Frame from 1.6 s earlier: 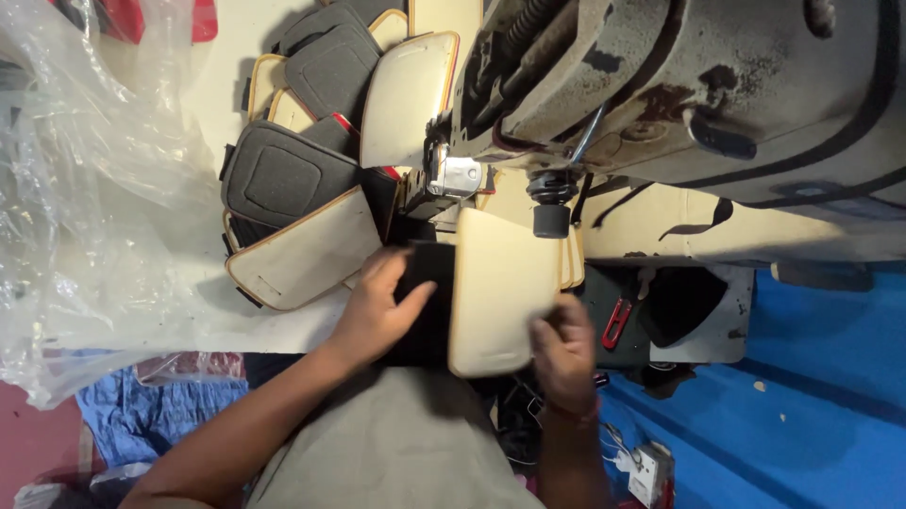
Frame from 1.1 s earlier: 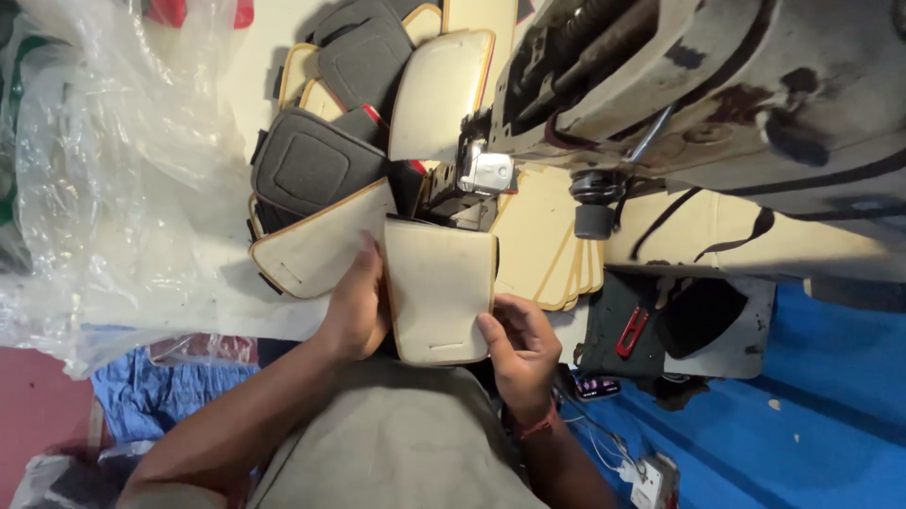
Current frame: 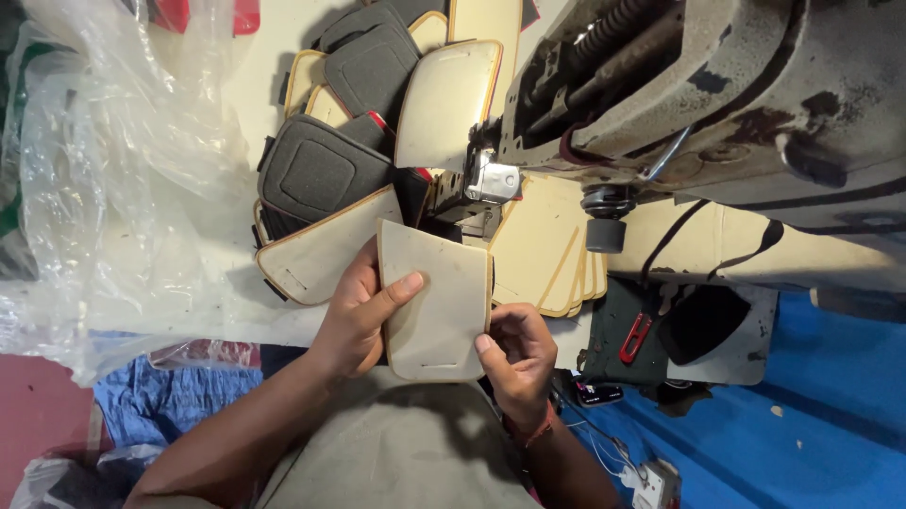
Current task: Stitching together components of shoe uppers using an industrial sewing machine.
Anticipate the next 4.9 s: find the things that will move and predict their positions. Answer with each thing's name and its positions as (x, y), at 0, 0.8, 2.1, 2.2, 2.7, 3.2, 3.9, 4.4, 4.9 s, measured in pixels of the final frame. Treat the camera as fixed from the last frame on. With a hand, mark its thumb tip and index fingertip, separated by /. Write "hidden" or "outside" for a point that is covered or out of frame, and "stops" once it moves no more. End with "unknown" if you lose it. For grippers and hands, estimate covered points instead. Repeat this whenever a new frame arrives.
cream shoe tongue panel with tan edge: (435, 304) (411, 260) (415, 219) (418, 221) (409, 219) (415, 208) (419, 172) (423, 129) (408, 98)
left hand: (415, 278)/(420, 235) (404, 247)/(400, 215) (407, 199)/(402, 171) (411, 199)/(410, 171) (398, 272)/(399, 228) (402, 257)/(400, 215) (411, 236)/(411, 179) (418, 186)/(420, 155) (417, 152)/(412, 118)
right hand: (482, 339)/(488, 319) (467, 278)/(453, 277) (646, 297)/(659, 272) (505, 306)/(492, 272) (459, 300)/(446, 308) (452, 307)/(430, 306) (467, 269)/(444, 270) (472, 230)/(451, 239) (450, 282)/(432, 291)

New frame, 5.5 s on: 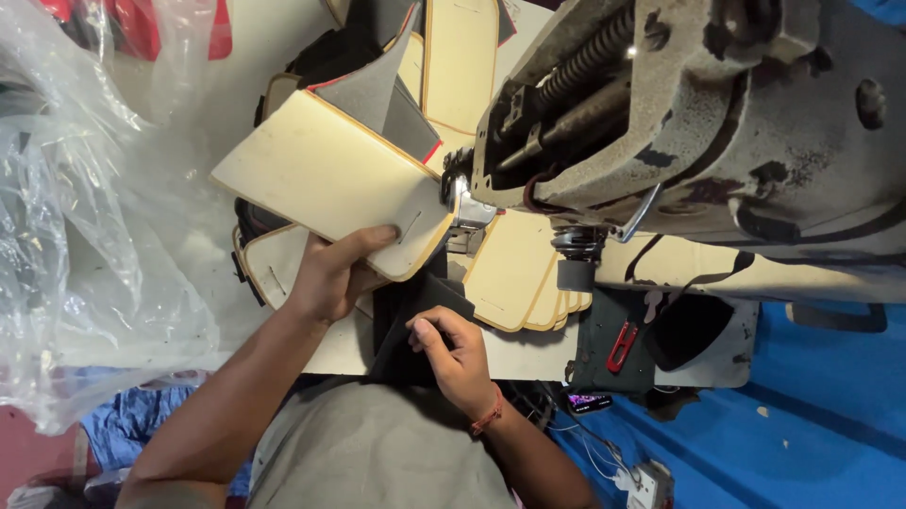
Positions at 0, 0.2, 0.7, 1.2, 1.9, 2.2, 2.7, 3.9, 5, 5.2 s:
cream shoe tongue panel with tan edge: (337, 184) (343, 198) (350, 215) (355, 189) (361, 201) (370, 216) (377, 242) (395, 253) (399, 204) (403, 193)
left hand: (385, 231)/(384, 202) (392, 239)/(388, 222) (405, 250)/(405, 239) (405, 218)/(405, 219) (385, 209)/(409, 216) (383, 228)/(420, 261) (400, 247)/(449, 290) (386, 233)/(357, 184) (401, 256)/(360, 179) (399, 238)/(369, 165)
right hand: (420, 323)/(412, 330) (415, 324)/(409, 329) (415, 325)/(409, 329) (416, 322)/(410, 324) (418, 324)/(414, 328) (421, 326)/(415, 323) (416, 338)/(410, 315) (436, 328)/(409, 318) (453, 299)/(430, 304) (450, 289)/(434, 295)

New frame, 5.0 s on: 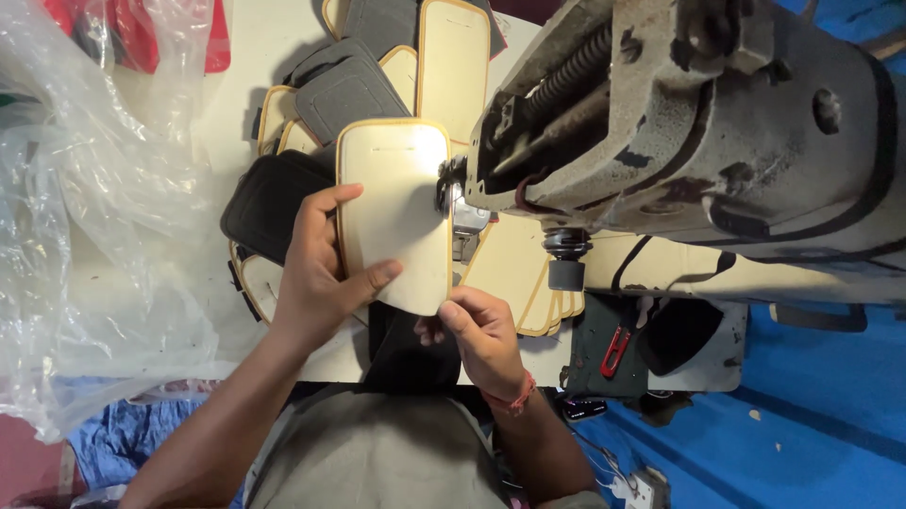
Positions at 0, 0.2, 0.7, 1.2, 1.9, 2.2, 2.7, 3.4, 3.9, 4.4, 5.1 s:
cream shoe tongue panel with tan edge: (395, 215) (399, 205) (397, 170) (395, 132) (390, 109) (334, 112) (308, 122) (312, 130) (308, 131) (304, 142) (257, 192)
left hand: (397, 266)/(357, 192) (395, 248)/(366, 178) (400, 213)/(366, 153) (394, 176)/(362, 112) (381, 143)/(338, 75) (345, 166)/(310, 116) (339, 182)/(294, 137) (342, 188)/(297, 140) (339, 191)/(304, 145) (332, 199)/(299, 159) (294, 230)/(249, 214)
right hand: (448, 307)/(427, 312) (445, 297)/(430, 303) (450, 267)/(439, 271) (622, 313)/(640, 308) (777, 323)/(788, 304) (774, 305)/(790, 313) (756, 299)/(775, 298) (755, 368)/(799, 358) (768, 330)/(779, 315) (859, 375)/(862, 365) unknown

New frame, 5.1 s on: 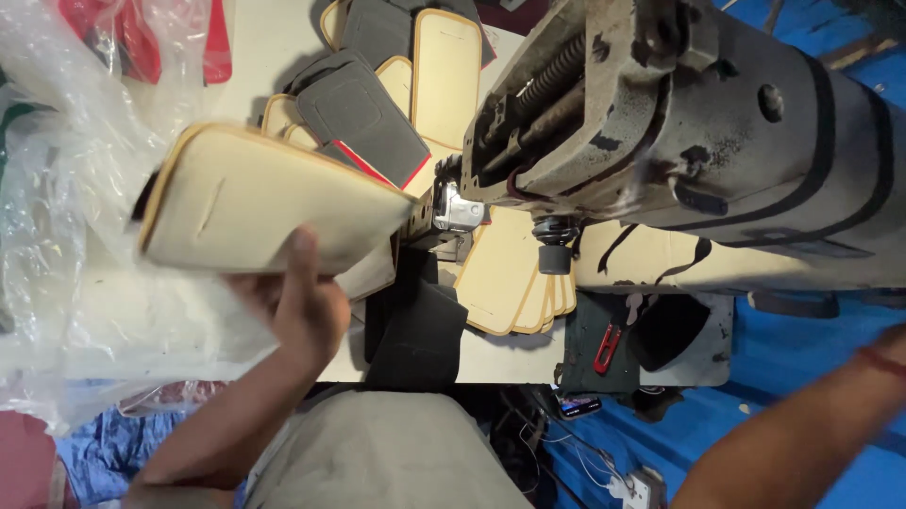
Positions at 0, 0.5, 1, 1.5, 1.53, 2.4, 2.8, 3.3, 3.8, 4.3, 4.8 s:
cream shoe tongue panel with tan edge: (269, 201) (381, 279) (377, 281) (383, 275) (384, 275) (318, 148) (307, 232) stops
cream shoe tongue panel with tan edge: (498, 269) (498, 269) (498, 269) (498, 269) (498, 269) (498, 269) (498, 269) (494, 289) (542, 335) (417, 332) (407, 333)
black fabric tongue panel: (419, 339) (419, 339) (419, 339) (419, 339) (419, 339) (412, 340) (420, 355) (418, 325) (420, 317) hidden hidden
left hand: (305, 236)/(263, 220) (377, 303)/(394, 290) (360, 314)/(383, 280) (369, 299)/(391, 276) (369, 300)/(390, 277) (315, 151)/(252, 90) (390, 345)/(370, 294) (410, 324)/(409, 306) (401, 306)/(405, 286) (405, 312)/(421, 296) (395, 313)/(406, 287)

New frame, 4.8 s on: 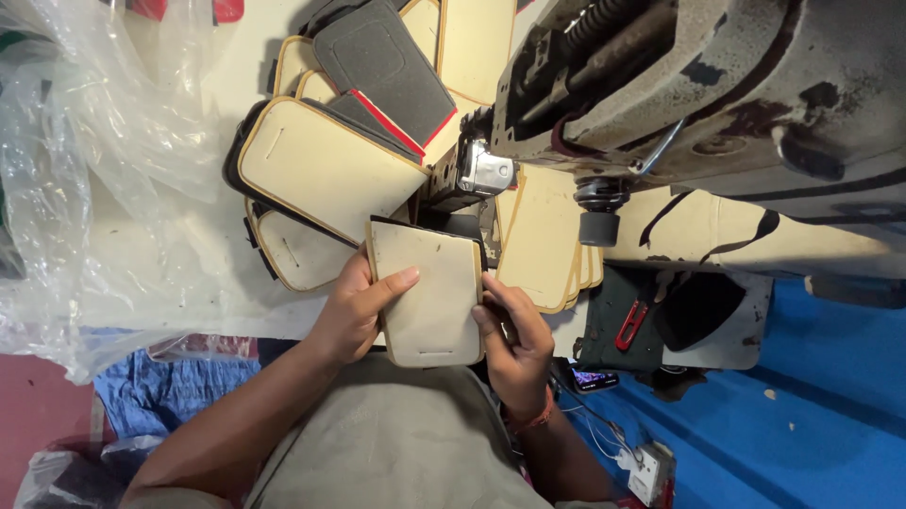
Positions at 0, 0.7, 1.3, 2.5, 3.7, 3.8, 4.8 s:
cream shoe tongue panel with tan edge: (428, 294) (421, 290) (400, 282) (415, 265) (394, 249) (392, 239) (395, 206)
left hand: (411, 274)/(423, 247) (409, 266)/(416, 244) (399, 250)/(400, 222) (389, 285)/(403, 239) (391, 235)/(396, 204) (392, 227)/(392, 195) (391, 197)/(390, 157)
right hand: (475, 313)/(485, 278) (479, 301)/(482, 283) (465, 302)/(458, 289) (481, 281)/(465, 287) (464, 273)/(451, 277) (461, 268)/(448, 273) (746, 277)/(800, 276)

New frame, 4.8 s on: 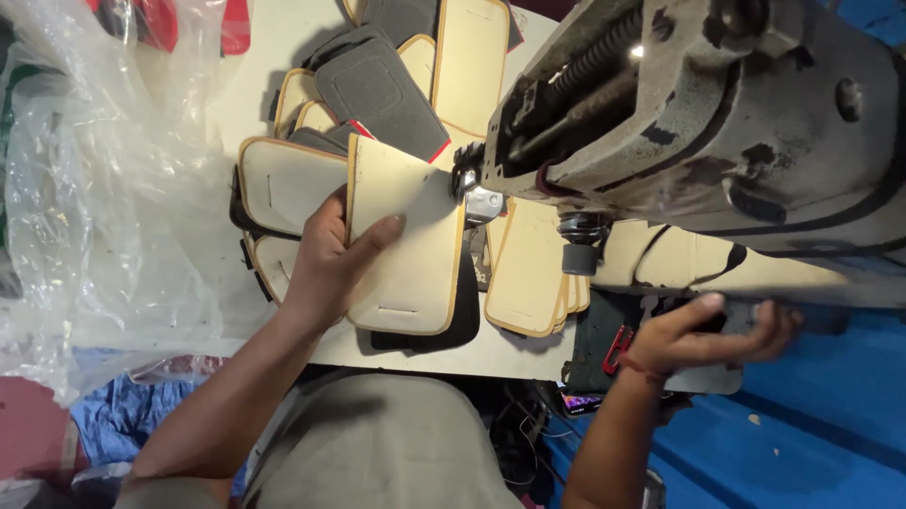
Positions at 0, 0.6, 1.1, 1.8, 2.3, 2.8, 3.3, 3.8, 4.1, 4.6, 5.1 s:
cream shoe tongue panel with tan edge: (405, 238) (404, 238) (407, 233) (405, 221) (406, 197) (405, 179) (405, 161) (384, 189) (376, 199) (371, 200) (377, 177)
left hand: (393, 224)/(391, 187) (389, 217)/(390, 184) (392, 211)/(398, 182) (394, 263)/(402, 234) (402, 241)/(403, 207) (400, 204)/(409, 178) (403, 169)/(412, 146) (375, 199)/(379, 172) (400, 238)/(396, 207) (416, 230)/(414, 217) (422, 200)/(422, 195)
right hand: (718, 300)/(767, 299) (702, 288)/(757, 294) (459, 315)/(438, 301) (445, 310)/(425, 306) (451, 287)/(430, 292) (455, 252)/(435, 263) (454, 243)/(433, 247) (424, 295)/(414, 299) stops

